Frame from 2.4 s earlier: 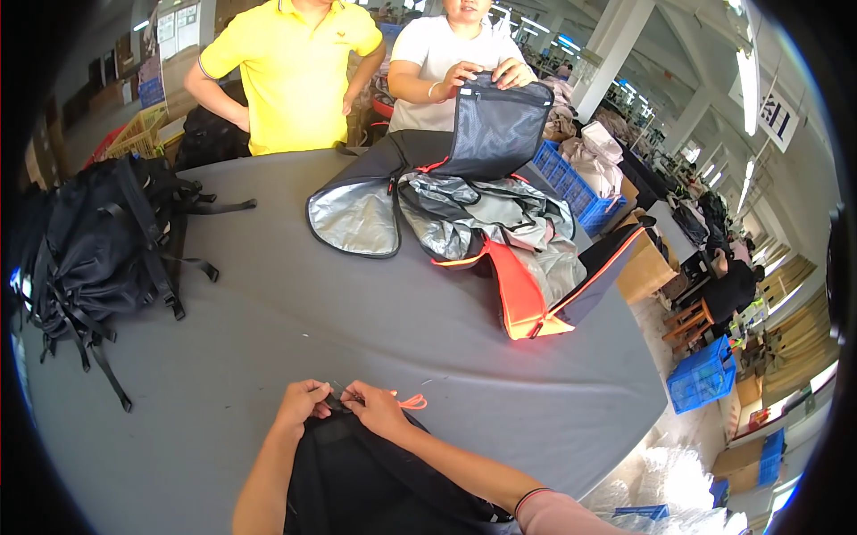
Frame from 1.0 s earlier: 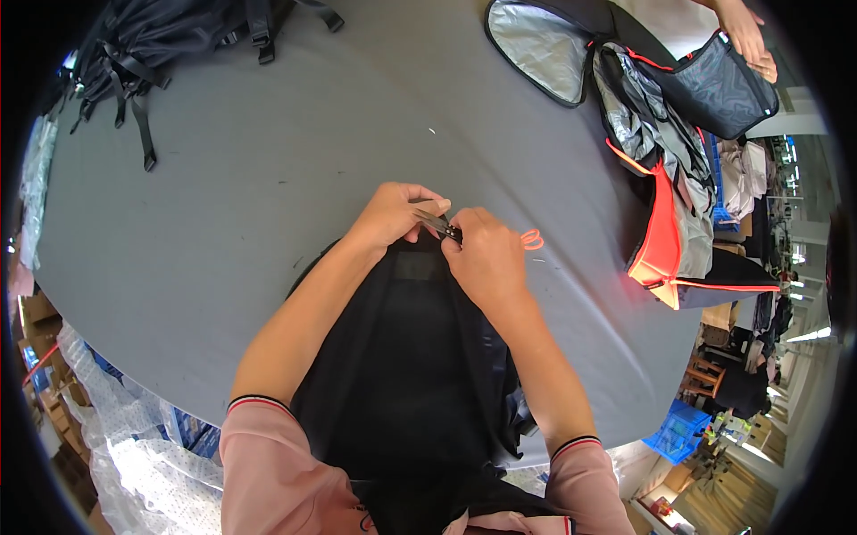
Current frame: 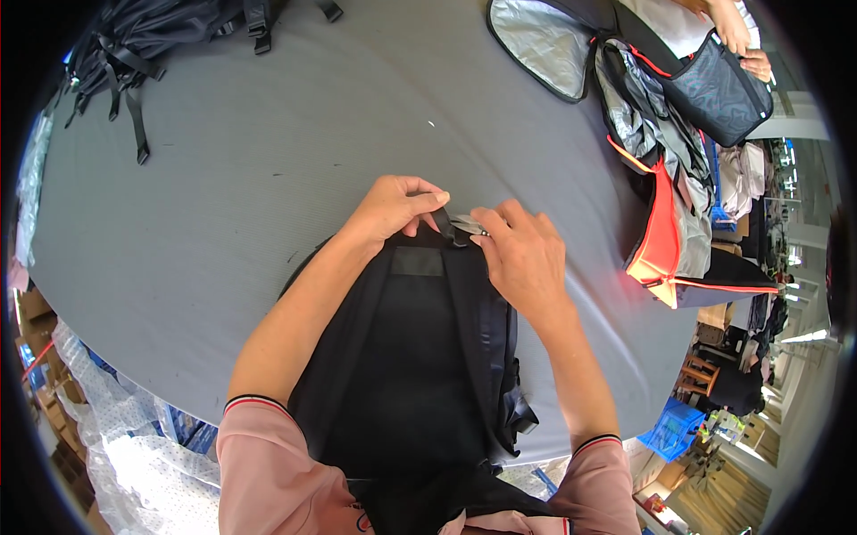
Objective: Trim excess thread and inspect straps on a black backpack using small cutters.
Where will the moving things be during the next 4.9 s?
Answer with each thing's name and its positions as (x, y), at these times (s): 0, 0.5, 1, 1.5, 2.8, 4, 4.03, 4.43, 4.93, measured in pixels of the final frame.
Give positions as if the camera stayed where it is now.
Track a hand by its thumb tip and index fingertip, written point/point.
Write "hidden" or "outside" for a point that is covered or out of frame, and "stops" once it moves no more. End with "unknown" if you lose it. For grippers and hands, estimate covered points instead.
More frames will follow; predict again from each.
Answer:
black backpack: (408, 361) (407, 361) (408, 360) (408, 360) (404, 353) (407, 325) (408, 323) (403, 327) (404, 340)
small thread snips with orange cord: (477, 229) (476, 227) (481, 224) (472, 229) (492, 229) (545, 199) (546, 199) (542, 204) (546, 213)
left hand: (448, 196)/(442, 202) (447, 196)/(441, 204) (445, 197)/(443, 202) (442, 197)/(441, 204) (422, 174)/(421, 172) (347, 152)/(346, 147) (348, 154)/(347, 147) (351, 158)/(346, 147) (342, 170)/(348, 147)
right hand: (483, 236)/(480, 218) (480, 236)/(479, 219) (466, 231)/(469, 215) (476, 236)/(472, 220) (480, 239)/(488, 225) (514, 208)/(513, 185) (513, 207)/(513, 184) (508, 213)/(514, 187) (513, 225)/(517, 200)

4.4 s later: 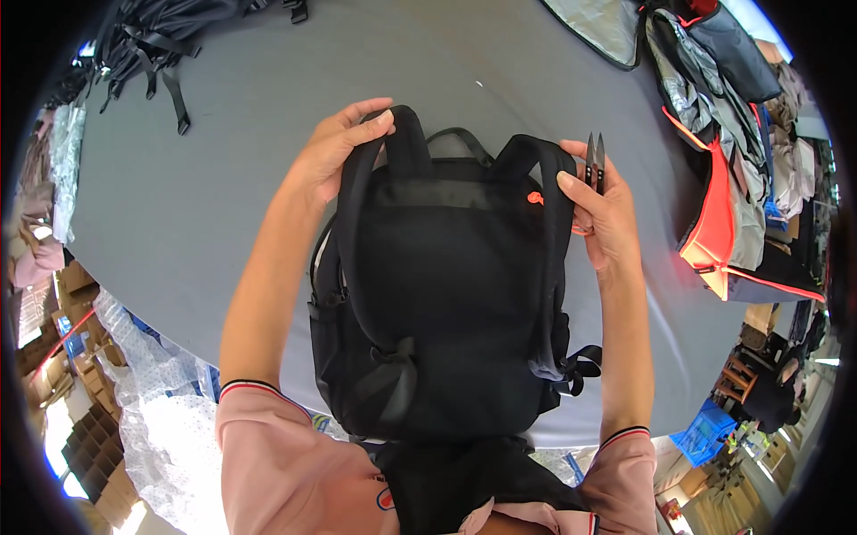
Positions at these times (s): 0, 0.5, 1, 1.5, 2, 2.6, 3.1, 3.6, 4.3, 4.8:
black backpack: (445, 290) (445, 304) (444, 339) (429, 447) (472, 473) (479, 455) (473, 448) (466, 445) (492, 444) (492, 381)
small thread snips with orange cord: (595, 167) (599, 177) (449, 338) (470, 430) (557, 459) (541, 486) (522, 470) (519, 468) (513, 453) (469, 399)
left hand: (393, 115)/(389, 107) (382, 125)/(389, 104) (414, 130)/(406, 103) (447, 477)/(442, 431) (472, 497)/(458, 476) (487, 464)/(478, 452) (485, 480)/(480, 456) (481, 483)/(476, 456) (392, 482)/(378, 462) (429, 438)/(451, 437)
right hand: (559, 174)/(565, 149) (564, 187)/(568, 162) (420, 353)/(440, 337) (440, 442)/(449, 430) (519, 467)/(510, 453) (516, 477)/(521, 483) (512, 469)/(532, 466) (509, 466)/(522, 465) (485, 450)/(492, 444) (448, 414)/(427, 388)

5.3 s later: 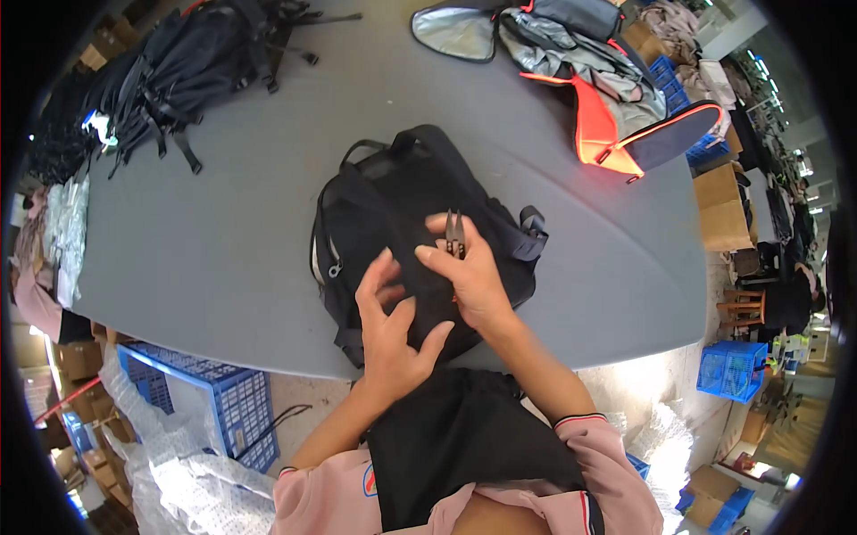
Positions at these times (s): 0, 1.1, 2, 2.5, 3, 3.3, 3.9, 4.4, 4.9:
black backpack: (419, 238) (409, 246) (415, 257) (405, 255) (410, 246) (415, 245) (423, 248) (407, 246) (407, 250)
small thread snips with orange cord: (455, 238) (453, 286) (477, 296) (413, 309) (376, 325) (395, 323) (454, 275) (481, 251) (455, 275)
left hand: (445, 324)/(420, 307) (431, 314)/(423, 289) (404, 214)/(389, 201) (327, 285)/(334, 281) (311, 330)/(330, 326) (294, 282)/(309, 276) (417, 285)/(427, 276) (417, 274)/(425, 267) (409, 272)/(418, 267)
right hand: (421, 250)/(430, 231) (460, 292)/(456, 274) (448, 293)/(446, 290) (410, 314)/(397, 295) (369, 327)/(372, 313) (384, 332)/(391, 323) (428, 269)/(419, 245) (450, 249)/(458, 245) (456, 279)/(459, 264)

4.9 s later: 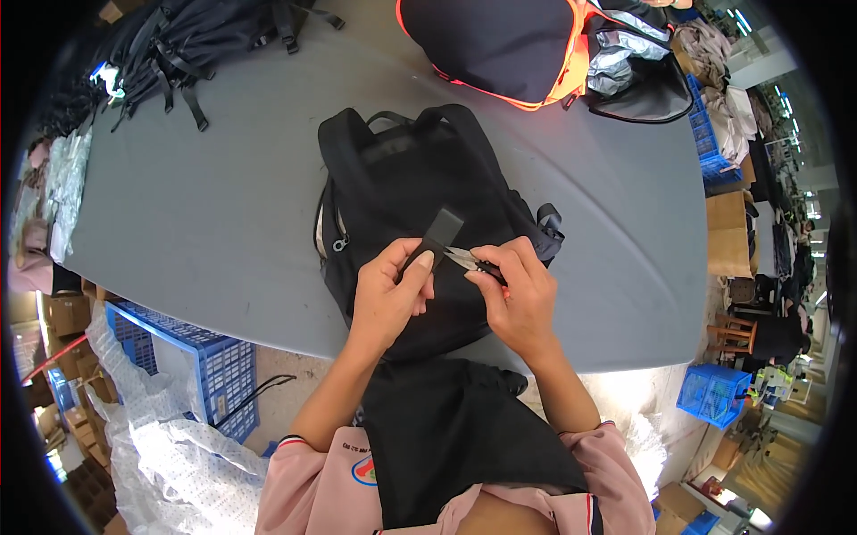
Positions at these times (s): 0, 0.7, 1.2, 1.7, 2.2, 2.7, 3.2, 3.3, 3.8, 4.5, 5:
black backpack: (428, 230) (423, 230) (423, 229) (430, 226) (435, 228) (432, 227) (432, 227) (433, 227) (432, 227) (430, 228) (445, 218)
small thread snips with orange cord: (477, 265) (479, 276) (474, 273) (513, 254) (475, 314) (510, 281) (499, 281) (502, 282) (502, 285) (505, 285) (527, 272)
left hand: (428, 255)/(437, 250) (426, 258)/(434, 262) (427, 262)/(437, 264) (444, 271)/(449, 264) (455, 264)/(472, 241) (454, 260)/(466, 262) (453, 263)/(463, 264) (452, 262)/(462, 264) (450, 261)/(463, 267) (452, 263)/(463, 268) (468, 231)/(472, 232)
right hand: (477, 269)/(483, 254) (476, 278)/(480, 264) (476, 273)/(477, 261) (480, 262)/(488, 244) (476, 294)/(468, 275) (499, 287)/(513, 270) (495, 282)/(506, 271) (496, 283)/(508, 273) (492, 287)/(506, 276) (497, 288)/(509, 277) (504, 268)/(518, 248)

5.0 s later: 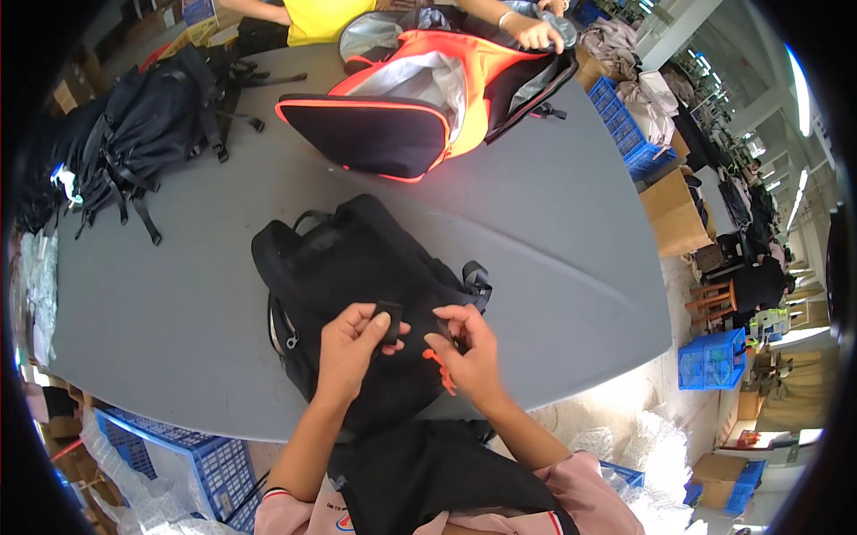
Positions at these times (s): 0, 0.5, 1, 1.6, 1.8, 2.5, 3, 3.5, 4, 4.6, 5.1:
black backpack: (364, 308) (369, 312) (362, 322) (353, 331) (355, 328) (347, 326) (350, 327) (361, 322) (385, 318) (388, 321) (402, 343)
small thread snips with orange cord: (449, 336) (437, 318) (456, 300) (405, 406) (403, 412) (418, 392) (414, 378) (470, 380) (500, 359) (476, 351) (478, 368)
left hand: (385, 316)/(392, 313) (407, 342)/(404, 344) (364, 263)/(372, 261) (325, 405)/(322, 385) (332, 403)/(310, 384) (330, 388)/(309, 361) (326, 379)/(306, 354) (310, 378)/(292, 355) (392, 370)/(395, 354) (468, 321)/(459, 307) (471, 338)/(439, 336)
right hand: (428, 337)/(435, 318) (419, 324)/(419, 329) (436, 317)/(424, 301) (399, 406)/(386, 397) (401, 406)/(387, 399) (410, 386)/(396, 377) (405, 376)/(395, 365) (447, 367)/(442, 359) (488, 352)/(483, 347) (451, 352)/(455, 339) (452, 376)/(454, 359)

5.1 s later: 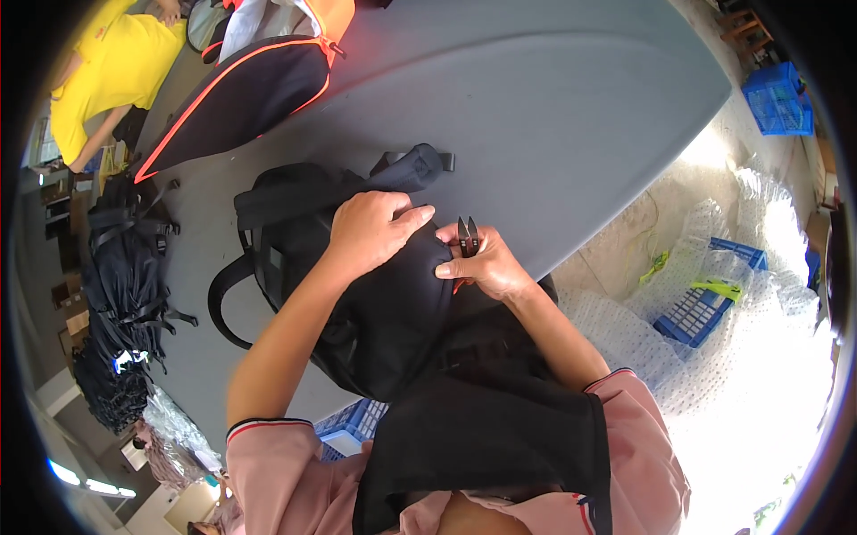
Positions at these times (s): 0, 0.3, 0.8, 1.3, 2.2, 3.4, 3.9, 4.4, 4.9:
black backpack: (355, 274) (366, 280) (369, 288) (366, 285) hidden hidden hidden (376, 277) (363, 278)
small thread snips with orange cord: (469, 239) (501, 259) (486, 263) (482, 261) (483, 256) (488, 255) (484, 258) (500, 258) (493, 285)
left hand: (431, 213)/(399, 232) (433, 221)/(419, 246) (430, 224)/(427, 252) (430, 221)/(425, 251) unknown
right hand: (437, 271)/(435, 246) (489, 274)/(487, 242) (490, 275)/(476, 254) (493, 269)/(475, 256) (498, 261)/(478, 249) (497, 262)/(482, 245) (495, 265)/(479, 248) (485, 270)/(488, 244) (454, 299)/(458, 271)

